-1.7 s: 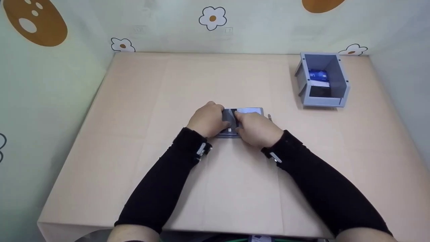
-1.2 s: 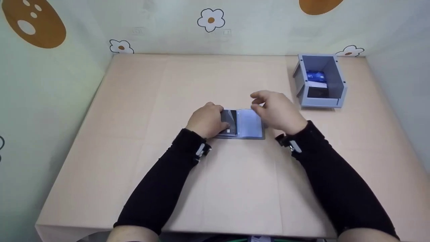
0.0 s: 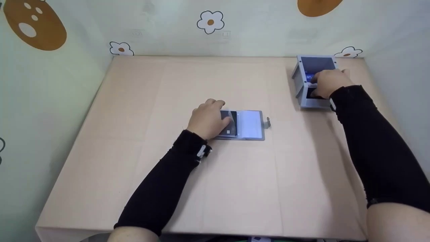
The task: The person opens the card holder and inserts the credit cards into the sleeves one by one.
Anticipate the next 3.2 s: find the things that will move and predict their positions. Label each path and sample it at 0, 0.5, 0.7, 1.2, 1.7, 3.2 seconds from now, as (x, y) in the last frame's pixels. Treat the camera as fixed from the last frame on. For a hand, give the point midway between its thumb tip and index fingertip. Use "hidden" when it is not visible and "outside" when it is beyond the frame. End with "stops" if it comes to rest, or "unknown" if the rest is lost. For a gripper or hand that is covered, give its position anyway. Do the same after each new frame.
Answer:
black credit card: (313, 94) hidden hidden hidden hidden (318, 72)
right hand: (308, 90) (311, 94) (312, 93) (311, 94) (311, 95) (324, 70)

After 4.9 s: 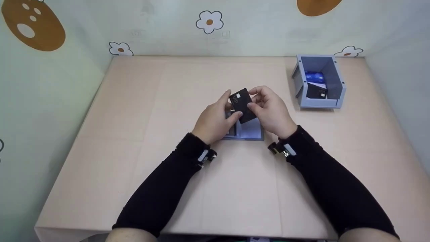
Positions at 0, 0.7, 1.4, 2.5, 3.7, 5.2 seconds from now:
black credit card: (243, 106) (240, 108) (234, 111) (232, 120) (237, 123) (246, 123)
left hand: (233, 103) (232, 103) (227, 103) (227, 111) (233, 120) (239, 124)
right hand: (247, 102) (245, 105) (250, 118) (250, 126) (250, 126) (253, 121)

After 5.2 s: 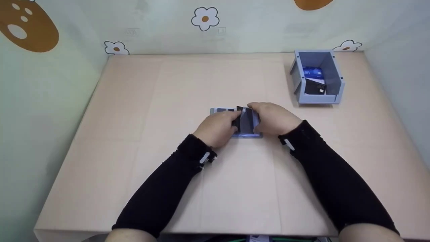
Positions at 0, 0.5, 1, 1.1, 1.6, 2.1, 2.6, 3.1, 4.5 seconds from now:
right hand: (251, 119) (248, 117) (247, 112) (247, 111) (248, 110) (248, 112) (248, 110) (246, 106) (236, 115)

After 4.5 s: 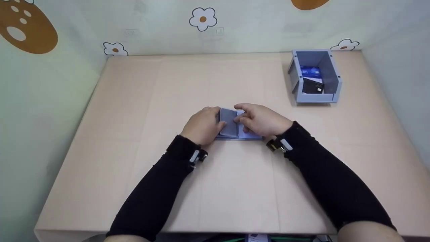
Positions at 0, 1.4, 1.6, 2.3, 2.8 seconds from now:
black credit card: (313, 86) hidden hidden (310, 83) (313, 66)
right hand: (234, 115) (308, 83) (307, 82) (310, 76) (316, 59)

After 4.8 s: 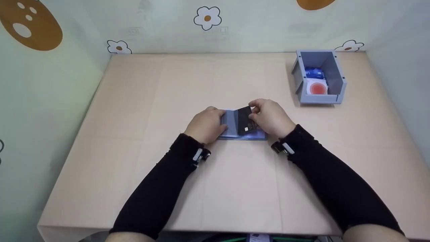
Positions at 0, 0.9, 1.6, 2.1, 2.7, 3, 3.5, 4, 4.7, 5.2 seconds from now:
black credit card: (245, 120) (243, 120) (238, 122) (233, 123) stops
right hand: (247, 112) (246, 114) (242, 124) (239, 124) (235, 124) (234, 123) (279, 85) (315, 74) (315, 88) (313, 84)

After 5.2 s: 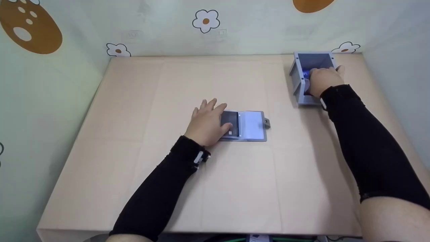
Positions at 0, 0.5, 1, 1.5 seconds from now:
white card with red circles: (307, 87) (310, 85) (314, 80) (312, 68)
right hand: (311, 85) (313, 82) (318, 78) (319, 61)

